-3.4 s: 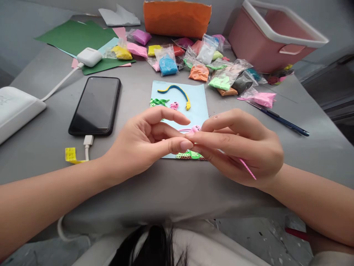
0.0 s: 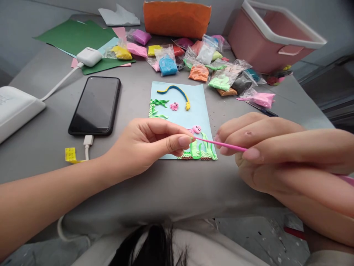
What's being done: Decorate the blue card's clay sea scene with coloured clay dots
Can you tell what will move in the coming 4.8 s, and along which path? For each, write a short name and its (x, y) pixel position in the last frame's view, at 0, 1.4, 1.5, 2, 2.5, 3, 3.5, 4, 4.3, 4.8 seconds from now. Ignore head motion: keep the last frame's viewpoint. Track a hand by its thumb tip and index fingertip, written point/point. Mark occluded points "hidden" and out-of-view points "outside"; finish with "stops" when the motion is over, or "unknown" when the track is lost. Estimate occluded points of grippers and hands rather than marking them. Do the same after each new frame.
pink sculpting tool: (260, 154) (235, 137) (226, 140) (219, 143) (217, 143) (222, 141) (284, 112) (254, 147) (264, 173) (265, 163)
left hand: (196, 141)/(196, 143) (173, 97)/(170, 121) (172, 97)/(167, 124) (171, 103)/(172, 130) (171, 103)/(172, 130) (180, 108)/(175, 133) (173, 109)/(169, 135) (182, 122)/(172, 134) (196, 156)/(196, 156) (189, 140)/(190, 151)

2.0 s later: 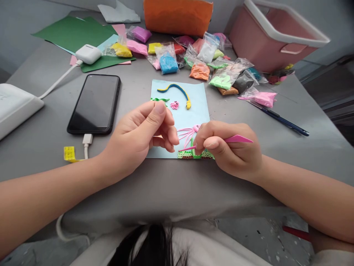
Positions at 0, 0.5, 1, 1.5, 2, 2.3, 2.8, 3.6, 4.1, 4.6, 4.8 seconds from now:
blue card with clay sea scene: (180, 117) (180, 117) (180, 117) (180, 117) (180, 117) (180, 117) (180, 117) (176, 117) (171, 118) stops
pink sculpting tool: (220, 143) (219, 143) (224, 141) (290, 111) (257, 147) (267, 174) (269, 164) (262, 124) (238, 157) (229, 159) (224, 164)
left hand: (171, 102)/(173, 129) (171, 102)/(173, 129) (181, 107)/(176, 132) (173, 108)/(170, 134) (183, 121)/(173, 133) (197, 155)/(197, 156) (190, 139)/(190, 151) (184, 167)/(188, 135) (187, 183)/(187, 142) (184, 180)/(186, 139) (184, 181)/(186, 139)
right hand: (202, 139)/(201, 154) (198, 143)/(199, 155) (227, 135)/(203, 150) (290, 91)/(243, 113) (197, 138)/(193, 136) (198, 152)/(188, 151) (209, 136)/(205, 143) (214, 127)/(216, 130) (202, 156)/(199, 157) (200, 159)/(198, 160) (201, 157)/(193, 162)

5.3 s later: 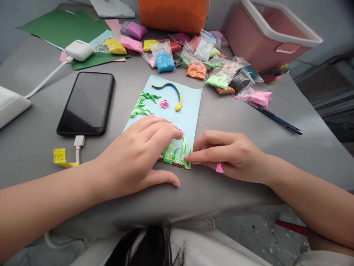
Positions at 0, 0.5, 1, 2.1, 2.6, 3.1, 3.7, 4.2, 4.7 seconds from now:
blue card with clay sea scene: (165, 117) (165, 118) (165, 118) (165, 118) (165, 118) (165, 118) (168, 120) (176, 119) (190, 101)
pink sculpting tool: (219, 167) (239, 153) (237, 156) (234, 156) (234, 156) (236, 156) (257, 116) (222, 126) (255, 109)
left hand: (181, 183)/(179, 139) (179, 173)/(180, 139) (180, 172)/(180, 141) (179, 172)/(181, 144) (179, 172)/(181, 144) (177, 167)/(180, 143) (172, 133)/(171, 116) (160, 111)/(162, 107) (149, 97)/(125, 77)
right hand: (200, 156)/(188, 164) (223, 151)/(214, 163) (219, 155)/(213, 167) (212, 157)/(210, 169) (210, 155)/(210, 168) (220, 155)/(210, 168) (250, 100)/(227, 109) (201, 125)/(198, 120) (216, 111)/(232, 112)

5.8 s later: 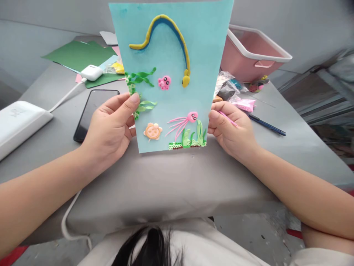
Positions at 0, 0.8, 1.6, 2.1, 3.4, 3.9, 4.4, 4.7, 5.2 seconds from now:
blue card with clay sea scene: (171, 89) (173, 112) (171, 139) (166, 118) (171, 99) (168, 123) (168, 122) (167, 115) (167, 110)
pink sculpting tool: (227, 118) (226, 116) (217, 122) (232, 106) (238, 126) (235, 119) (227, 126) (224, 128) (224, 128)
left hand: (139, 96)/(136, 96) (132, 88)/(147, 94) (151, 105)/(149, 114) (137, 91)/(140, 93) (141, 102)/(134, 99) (127, 115)/(135, 99) (130, 122)/(136, 100) (153, 137)/(171, 121) (163, 147)/(170, 129)
right hand: (209, 113)/(206, 115) (205, 112)/(205, 116) (197, 126)/(196, 125) (216, 105)/(214, 94) (229, 101)/(209, 111) (237, 93)/(224, 119) (211, 108)/(213, 110) (207, 91)/(207, 100) unknown

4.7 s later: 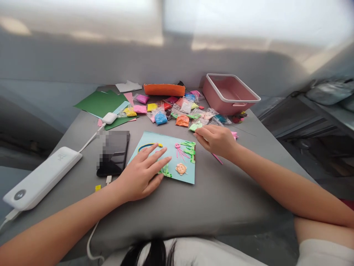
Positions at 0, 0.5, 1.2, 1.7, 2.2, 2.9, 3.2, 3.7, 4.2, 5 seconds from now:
bag of magenta clay: (142, 98) (142, 98) (142, 98) (184, 138) (180, 148) (174, 155) (175, 156) (174, 155) (185, 142) (192, 140)
black smartphone: (114, 153) (114, 153) (114, 153) (114, 153) (114, 153) (114, 153) (114, 153) (114, 153) (119, 147) (119, 149)
left hand: (156, 173)/(169, 159) (163, 180)/(169, 164) (161, 178)/(164, 163) (172, 170)/(167, 153) (184, 151)/(175, 148) (174, 149)/(174, 153) (175, 149)/(175, 153) (176, 149)/(176, 153) (132, 153)/(112, 141) (113, 131)/(125, 140)

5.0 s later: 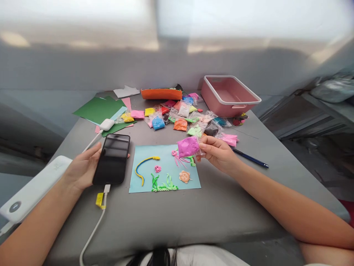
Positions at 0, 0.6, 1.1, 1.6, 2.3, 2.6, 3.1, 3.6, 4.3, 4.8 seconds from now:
bag of magenta clay: (189, 146) (188, 148) (188, 148) (189, 148) (190, 147) (190, 147) (180, 161) stops
left hand: (108, 139)/(122, 147) (110, 137)/(116, 142) (117, 171)/(109, 143) unknown
right hand: (199, 145)/(202, 151) (198, 146)/(202, 152) (199, 146)/(201, 153) (200, 147)/(202, 153) (201, 146)/(202, 151) (201, 145)/(203, 152) (192, 161)/(192, 170) (187, 181)/(183, 185) (189, 174)/(186, 178) (189, 173)/(187, 178)

